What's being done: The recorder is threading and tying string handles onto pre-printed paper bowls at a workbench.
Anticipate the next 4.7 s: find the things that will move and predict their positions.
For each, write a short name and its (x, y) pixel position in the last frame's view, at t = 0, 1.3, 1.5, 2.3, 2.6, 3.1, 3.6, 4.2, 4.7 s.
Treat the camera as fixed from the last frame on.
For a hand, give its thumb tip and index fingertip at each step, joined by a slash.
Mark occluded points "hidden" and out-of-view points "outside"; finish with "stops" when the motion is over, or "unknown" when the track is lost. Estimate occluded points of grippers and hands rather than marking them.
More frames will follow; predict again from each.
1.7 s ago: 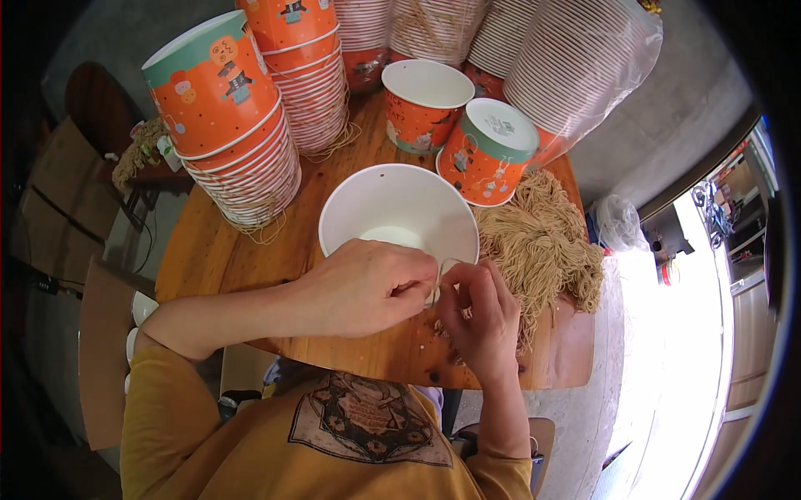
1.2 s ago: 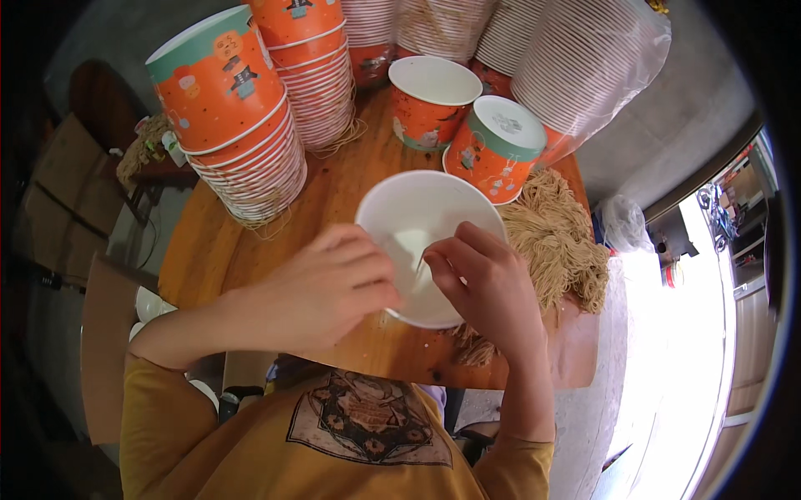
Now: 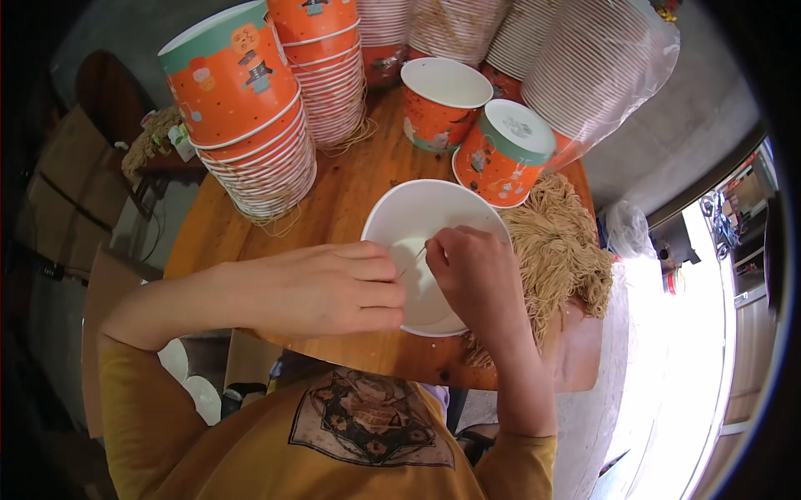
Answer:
orange printed paper bowl: (428, 254) (424, 213) (424, 213) (424, 213) (426, 213) (424, 212) (427, 214) (425, 213) (435, 212)
tan string handle: (417, 255) (490, 212) (490, 227) (485, 228) (477, 227) (472, 223) (471, 222) (469, 226) (480, 235)
left hand: (365, 324)/(379, 315) (442, 297)/(456, 266) (444, 299)/(451, 273) (459, 302)/(458, 276) (452, 279)/(465, 251) (445, 283)/(455, 260) (439, 279)/(460, 255) (447, 263)/(441, 260) (456, 257)/(461, 241)
right hand: (437, 241)/(448, 256) (559, 240)/(548, 216) (537, 254)/(535, 237) (464, 312)/(477, 306) (473, 296)/(486, 295) (465, 286)/(480, 281) (461, 283)/(477, 277) (458, 280)/(472, 276) (457, 262)/(457, 265)

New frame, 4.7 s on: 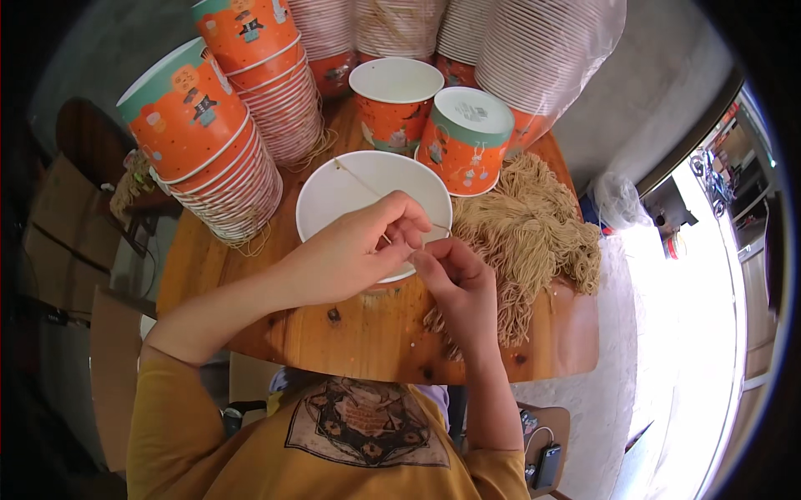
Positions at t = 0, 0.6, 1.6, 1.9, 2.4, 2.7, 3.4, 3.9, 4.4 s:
orange printed paper bowl: (374, 210) (358, 218) (372, 223) stops
tan string handle: (436, 226) (428, 234) (444, 250) (446, 270) (444, 267) (446, 264) (434, 276) (449, 270) (448, 271)
left hand: (411, 252)/(415, 235) (414, 261)/(420, 253) (444, 273)/(441, 276) (440, 275)/(445, 274) (431, 274)/(439, 264) (421, 282)/(432, 262) (425, 287)/(433, 262) (430, 285)/(431, 270) (428, 285)/(424, 271)
right hand: (417, 257)/(419, 260) (443, 269)/(449, 260) (448, 288)/(456, 286) (421, 294)/(438, 294) (452, 282)/(444, 284) (450, 282)/(452, 277) (441, 285)/(447, 282) (443, 284)/(448, 283) (445, 289)/(451, 285)

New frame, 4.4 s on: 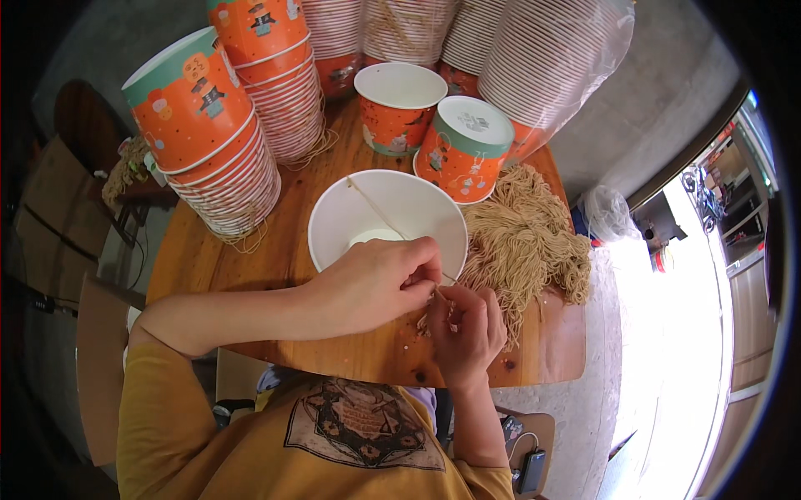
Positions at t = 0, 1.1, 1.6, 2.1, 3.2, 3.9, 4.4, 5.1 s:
tan string handle: (446, 276) (451, 277) (451, 278) (450, 272) (451, 277) (448, 276) (448, 278) (441, 255)
left hand: (426, 289)/(422, 276) (435, 290)/(440, 252) (438, 290)/(435, 252) (438, 287)/(433, 250) (436, 293)/(441, 255) (429, 292)/(431, 280) (432, 292)/(431, 279) (417, 298)/(414, 279)
right hand: (441, 294)/(448, 290) (452, 298)/(463, 289) (452, 302)/(451, 285) (452, 298)/(452, 294) (451, 297)/(456, 292) (455, 301)/(459, 297) (441, 304)/(455, 293) (460, 311)/(466, 302)

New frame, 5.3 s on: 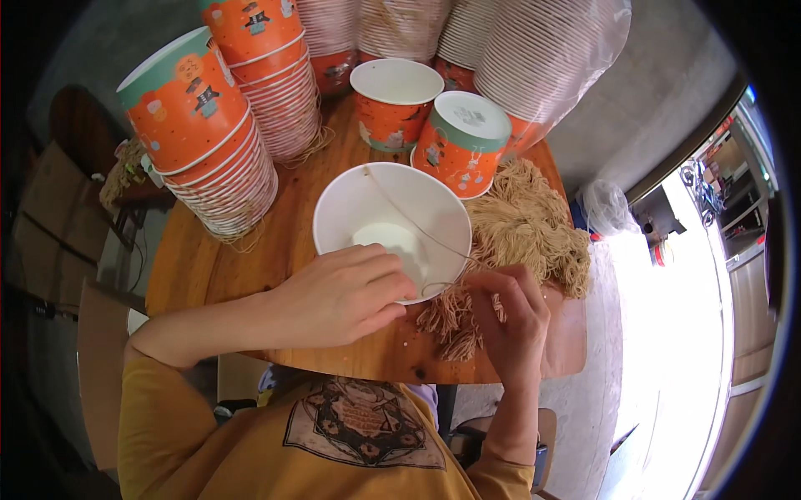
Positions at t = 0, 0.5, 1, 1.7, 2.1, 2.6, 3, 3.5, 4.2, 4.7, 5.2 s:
orange printed paper bowl: (392, 230) (389, 223) (380, 225) (367, 250) (247, 290) outside (255, 16) (255, 23) stops
tan string handle: (443, 245) (402, 216) (402, 209) (399, 262) hidden hidden hidden hidden hidden hidden hidden
orange printed paper bowl: (462, 144) (462, 144) (462, 144) (462, 144) (462, 144) (462, 144) (462, 144) (460, 139) (373, 184) (361, 189) (359, 189)
left hand: (395, 312)/(401, 294) (361, 283)/(376, 272) (377, 291)/(392, 287) (332, 312)/(341, 300) (225, 210)/(234, 186) (164, 124)/(155, 92) (165, 129)/(152, 96) (160, 146)/(153, 114) (332, 181)/(337, 177) (348, 250)/(363, 228) (406, 319)/(409, 311)
right hand: (476, 289)/(476, 280) (406, 243)/(404, 243) (402, 249)/(398, 251) (432, 271)/(419, 234) (400, 267)/(390, 249) outside (301, 41)/(299, 53) (423, 116)/(437, 101) (496, 251)/(494, 244) (491, 285)/(486, 279) (442, 295)/(443, 287)

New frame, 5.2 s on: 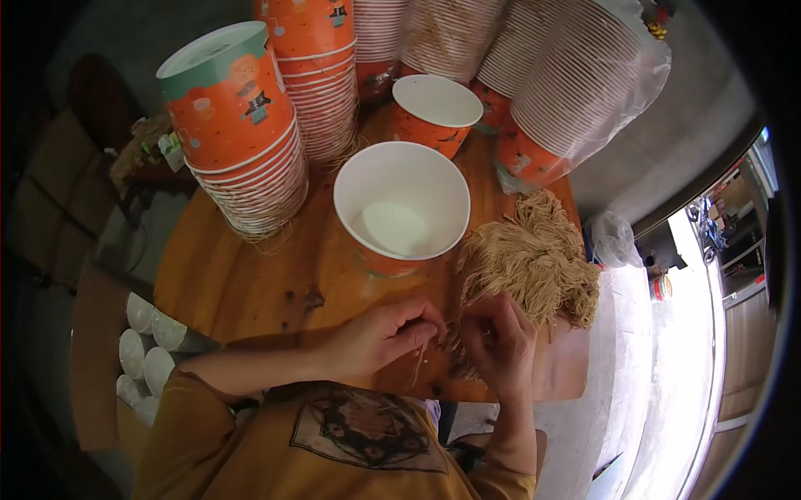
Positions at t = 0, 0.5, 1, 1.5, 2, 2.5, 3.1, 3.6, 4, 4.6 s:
orange printed paper bowl: (402, 207) (402, 207) (405, 208) (417, 220) (412, 219) (414, 220) (405, 218) (404, 214) (404, 221) (423, 238)
tan string handle: (422, 352) (407, 315) (418, 306) (440, 292) (437, 283) (438, 282) (438, 277) (458, 278) (458, 265) (466, 282)
left hand: (435, 339)/(437, 331) (398, 321)/(391, 314) (336, 217)/(349, 203) (392, 274)/(401, 262) (402, 278)/(432, 262) (402, 279)/(433, 260) (428, 270)/(434, 264) (443, 281)/(451, 267) (443, 291)/(456, 259) (457, 293)/(453, 291)
right hand: (470, 319)/(474, 311) (410, 330)/(413, 301) (429, 316)/(428, 315) (446, 303)/(442, 304) (442, 292)/(443, 300) (441, 291)/(443, 298) (437, 281)/(440, 287) (448, 279)/(456, 273) (454, 276)/(447, 280) (475, 275)/(468, 286)

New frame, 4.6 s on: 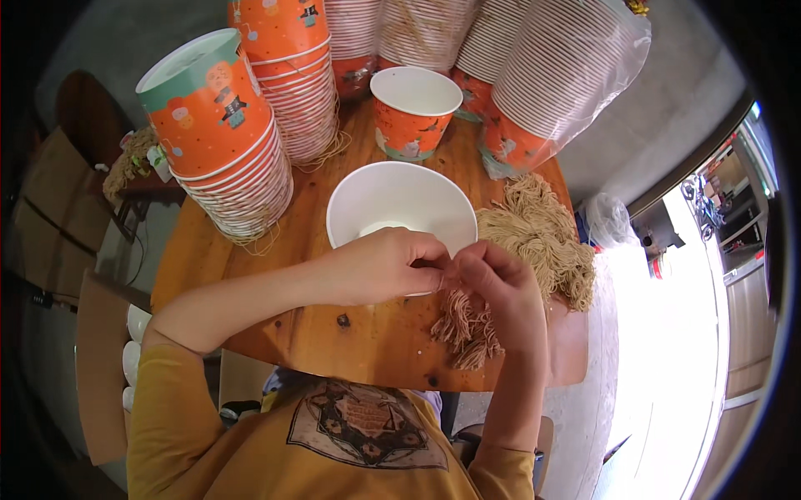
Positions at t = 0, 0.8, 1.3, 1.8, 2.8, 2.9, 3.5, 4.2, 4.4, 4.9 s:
left hand: (442, 281)/(439, 279) (447, 272)/(447, 281) (439, 278)/(454, 259) (427, 276)/(439, 269) (430, 283)/(438, 270) (430, 284)/(437, 271) (429, 275)/(430, 267) (435, 282)/(447, 253) stops
right hand: (458, 262)/(452, 274) (439, 288)/(446, 291) (472, 278)/(467, 274) (449, 281)/(453, 281) (446, 280)/(449, 278) (446, 280)/(449, 279) (440, 286)/(445, 285) (449, 283)/(455, 281) (454, 285)/(462, 283) (455, 288)/(461, 288)

